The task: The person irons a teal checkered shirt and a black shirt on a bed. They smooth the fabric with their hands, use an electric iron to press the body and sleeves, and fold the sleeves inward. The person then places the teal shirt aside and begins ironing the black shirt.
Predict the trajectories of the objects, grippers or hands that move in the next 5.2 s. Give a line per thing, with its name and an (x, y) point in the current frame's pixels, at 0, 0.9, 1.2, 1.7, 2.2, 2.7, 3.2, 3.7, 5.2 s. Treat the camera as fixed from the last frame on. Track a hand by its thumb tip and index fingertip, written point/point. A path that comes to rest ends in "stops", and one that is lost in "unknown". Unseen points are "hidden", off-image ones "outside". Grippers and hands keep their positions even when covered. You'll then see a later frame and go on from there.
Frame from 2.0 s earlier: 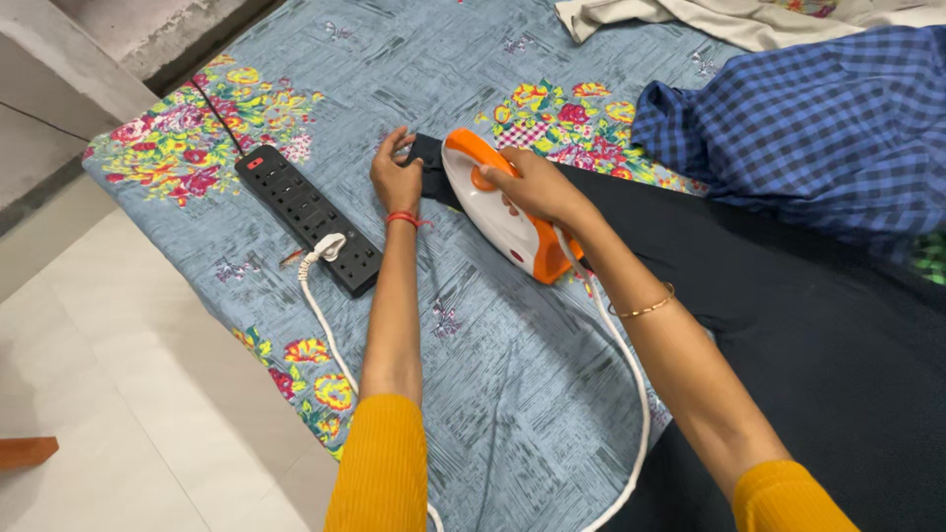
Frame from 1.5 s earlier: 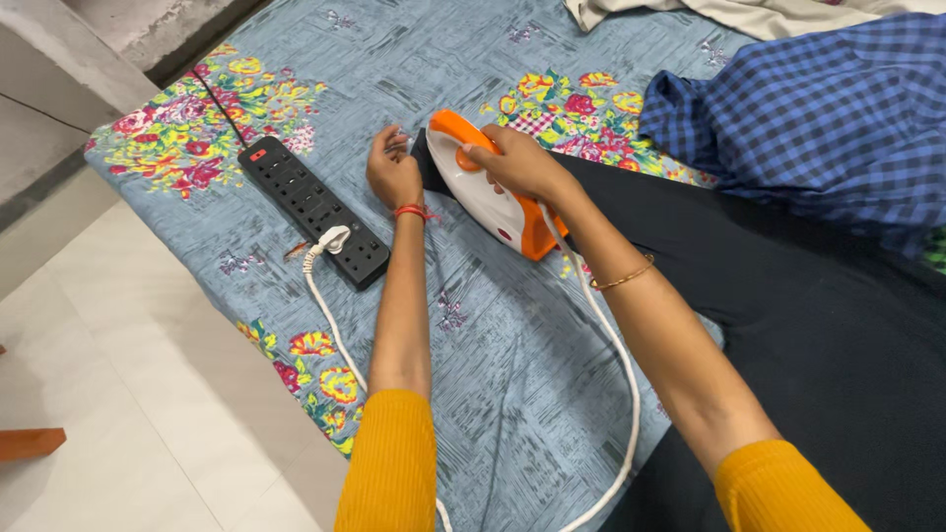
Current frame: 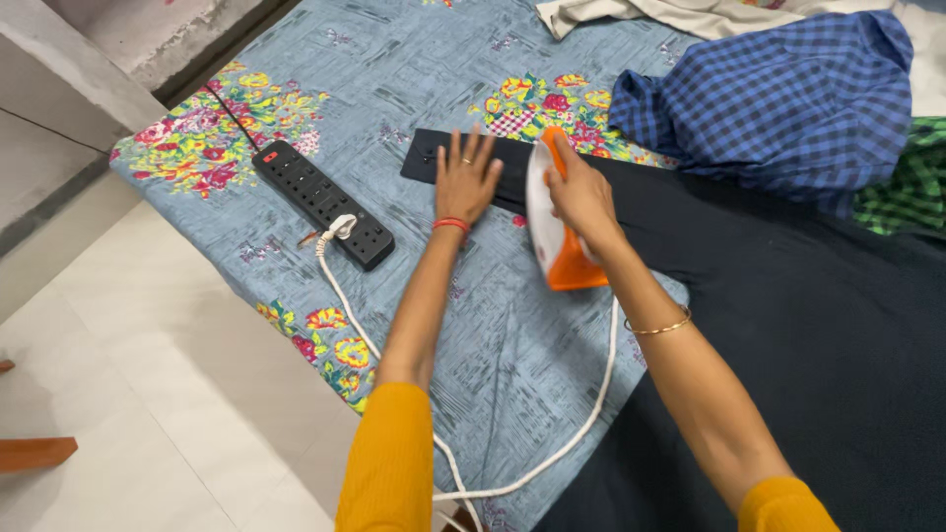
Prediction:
orange and white electric iron: (562, 211) (621, 216) (648, 222) (722, 260) (758, 295) (794, 335) (772, 381) (744, 420) (714, 471)
left hand: (498, 166)/(488, 135) (534, 158)/(518, 132) (574, 175)/(565, 147) (571, 176)/(563, 148) (665, 215)/(653, 182) (680, 224)/(664, 200) (671, 307)/(659, 301) (644, 370)/(618, 355) outside
right hand: (551, 169)/(561, 132) (625, 173)/(641, 140) (653, 180)/(669, 148) (729, 217)/(744, 184) (765, 250)/(788, 211) (809, 296)/(827, 256) (781, 340)/(787, 298) (748, 380)/(751, 329) (708, 432)/(717, 371)

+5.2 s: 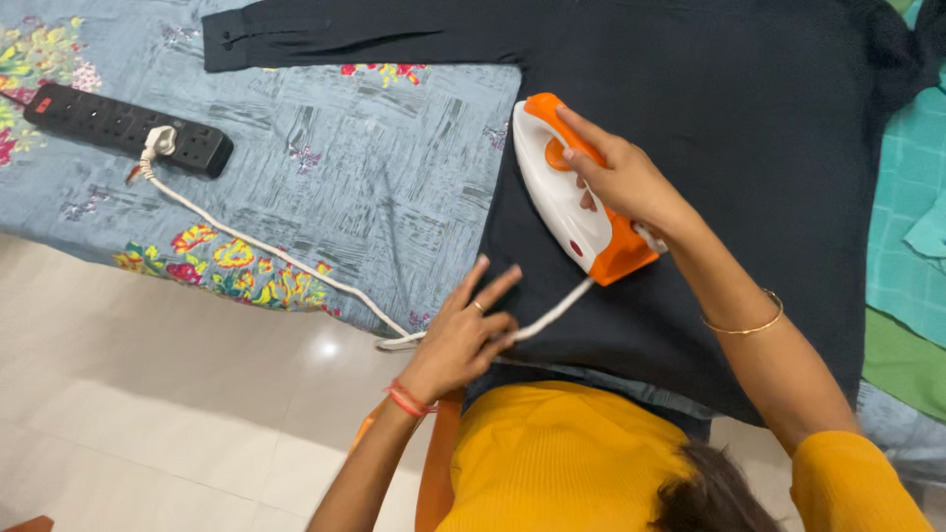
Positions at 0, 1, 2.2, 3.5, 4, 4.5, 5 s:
orange and white electric iron: (579, 189) (568, 268) (528, 306) (345, 146) (337, 157) (302, 159) (302, 159)
left hand: (507, 343)/(505, 335) (444, 320)/(432, 324) (435, 335)/(433, 330) (323, 299)/(321, 300) (307, 301)/(292, 291) (407, 196)/(372, 160) (678, 129)/(679, 84)
right hand: (563, 155)/(559, 107) (552, 253)/(538, 202) (506, 289)/(483, 244) (312, 199)/(264, 166) (325, 228)/(298, 206) (641, 101)/(632, 85) (912, 104)/(901, 93)

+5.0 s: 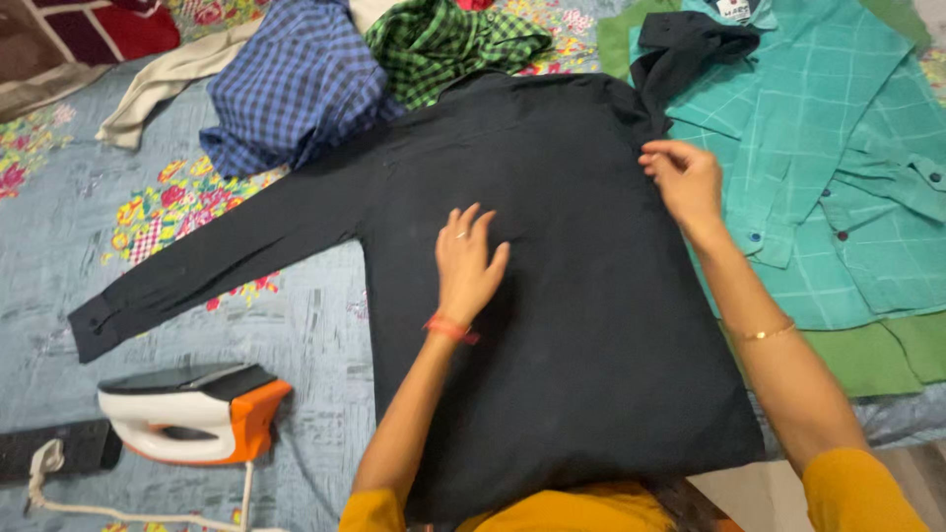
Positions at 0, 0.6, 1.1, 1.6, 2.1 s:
black long-sleeved shirt: (540, 273) (540, 273) (519, 262) (529, 262) (526, 268)
left hand: (504, 246)/(486, 213) (609, 147)/(590, 112) (626, 130)/(603, 88) (620, 129)/(606, 94) (613, 131)/(606, 96)
right hand: (658, 154)/(646, 148) (686, 78)/(691, 81) (730, 46)/(720, 46) (831, 22)/(822, 6) (886, 54)/(867, 44)

